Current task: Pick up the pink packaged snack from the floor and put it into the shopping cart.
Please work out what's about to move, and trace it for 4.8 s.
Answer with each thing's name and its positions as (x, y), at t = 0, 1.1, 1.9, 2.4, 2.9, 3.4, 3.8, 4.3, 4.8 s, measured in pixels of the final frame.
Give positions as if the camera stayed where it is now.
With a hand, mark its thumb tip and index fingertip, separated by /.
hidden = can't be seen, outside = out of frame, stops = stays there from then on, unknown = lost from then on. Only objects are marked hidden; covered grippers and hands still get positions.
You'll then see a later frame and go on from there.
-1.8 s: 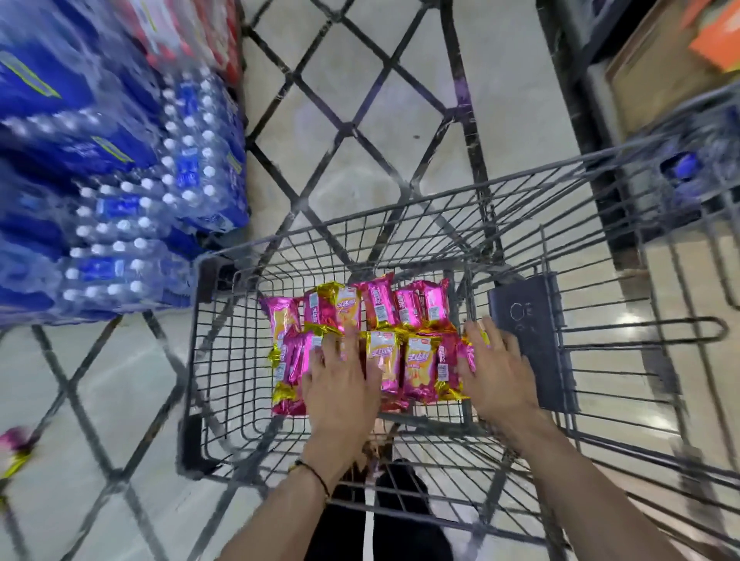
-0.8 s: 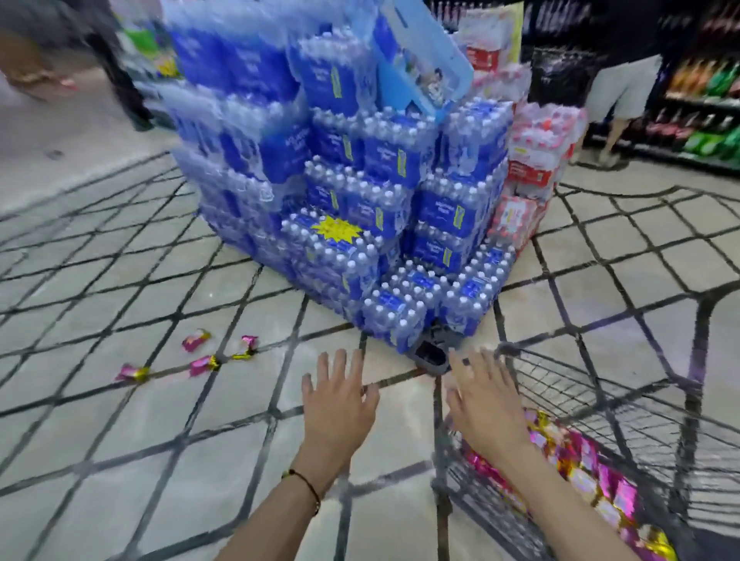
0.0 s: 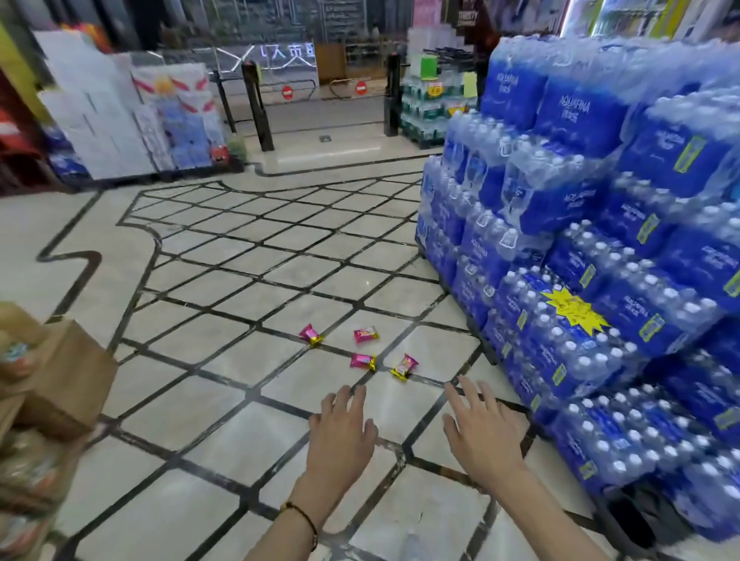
pink and gold snack packet: (363, 362) (363, 362) (363, 362) (363, 362) (365, 360) (370, 313) (372, 252) (373, 178) (391, 153)
pink and gold snack packet: (405, 367) (405, 367) (405, 367) (405, 367) (405, 366) (403, 324) (420, 270) (443, 198) (452, 175)
left hand: (370, 418)/(363, 385) (361, 263)/(362, 249) (371, 311)/(377, 300) (366, 366)/(375, 352) (356, 366)/(374, 354) (371, 320)/(375, 306) (376, 259)/(376, 243) (381, 185)/(380, 168) (398, 158)/(396, 138)
right hand: (450, 424)/(452, 398) (408, 272)/(414, 262) (403, 309)/(407, 306) (396, 361)/(406, 354) (401, 363)/(407, 355) (399, 321)/(407, 313) (415, 267)/(425, 259) (441, 194)/(453, 185) (449, 171)/(464, 159)

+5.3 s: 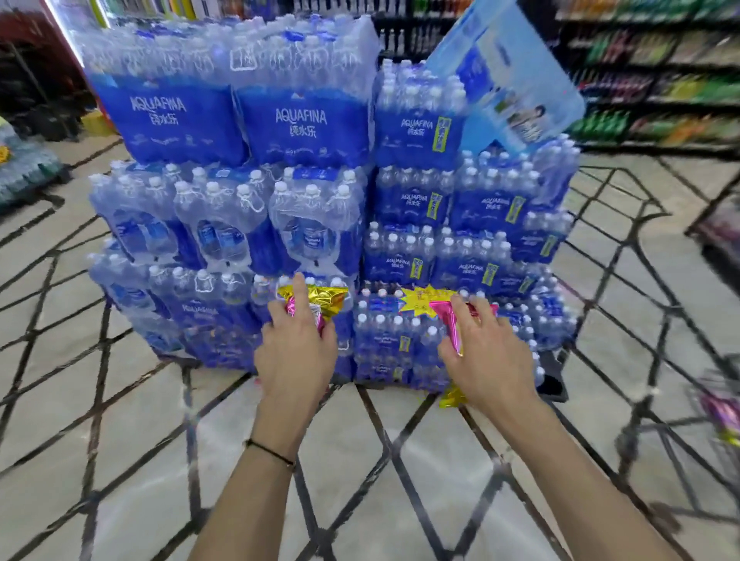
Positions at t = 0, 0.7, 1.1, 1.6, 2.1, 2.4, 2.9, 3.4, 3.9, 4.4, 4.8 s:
pink and gold snack packet: (308, 312) outside outside outside outside outside outside outside outside stops
pink and gold snack packet: (456, 339) outside outside outside outside outside outside outside outside hidden hidden
left hand: (331, 318)/(293, 274) outside outside outside outside outside outside outside outside outside outside
right hand: (445, 334)/(457, 294) outside outside outside outside outside outside outside outside outside outside

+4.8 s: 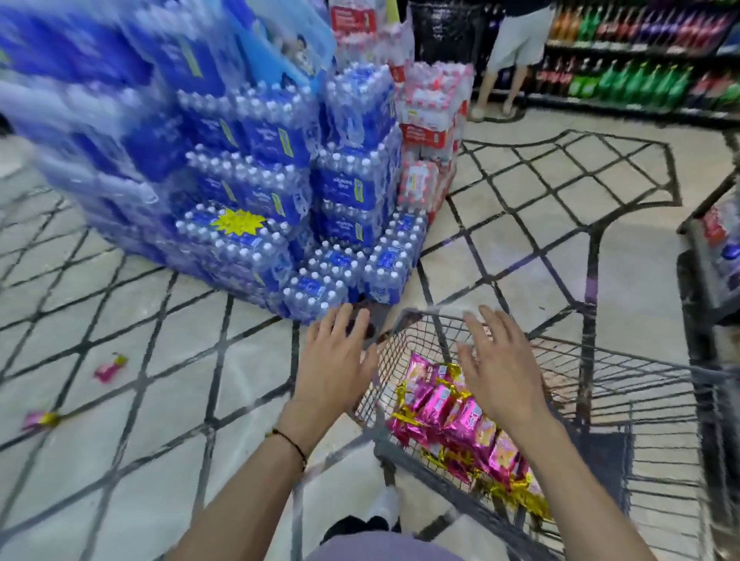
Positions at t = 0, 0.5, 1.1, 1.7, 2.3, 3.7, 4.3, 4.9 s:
pink and gold snack packet: (40, 420) (40, 420) (40, 420) (40, 420) (40, 420) (40, 420) (39, 415) (5, 404)
pink and gold snack packet: (110, 368) (110, 368) (110, 368) (110, 368) (110, 368) (110, 368) (114, 366) (52, 353)
left hand: (373, 345)/(359, 316) (124, 480)/(85, 446) outside outside outside outside (48, 405)/(29, 406) (14, 399)/outside
right hand: (464, 342)/(470, 317) (263, 390)/(257, 351) outside outside outside (34, 343)/(25, 337) (125, 369)/(104, 370) (54, 360)/(45, 350)

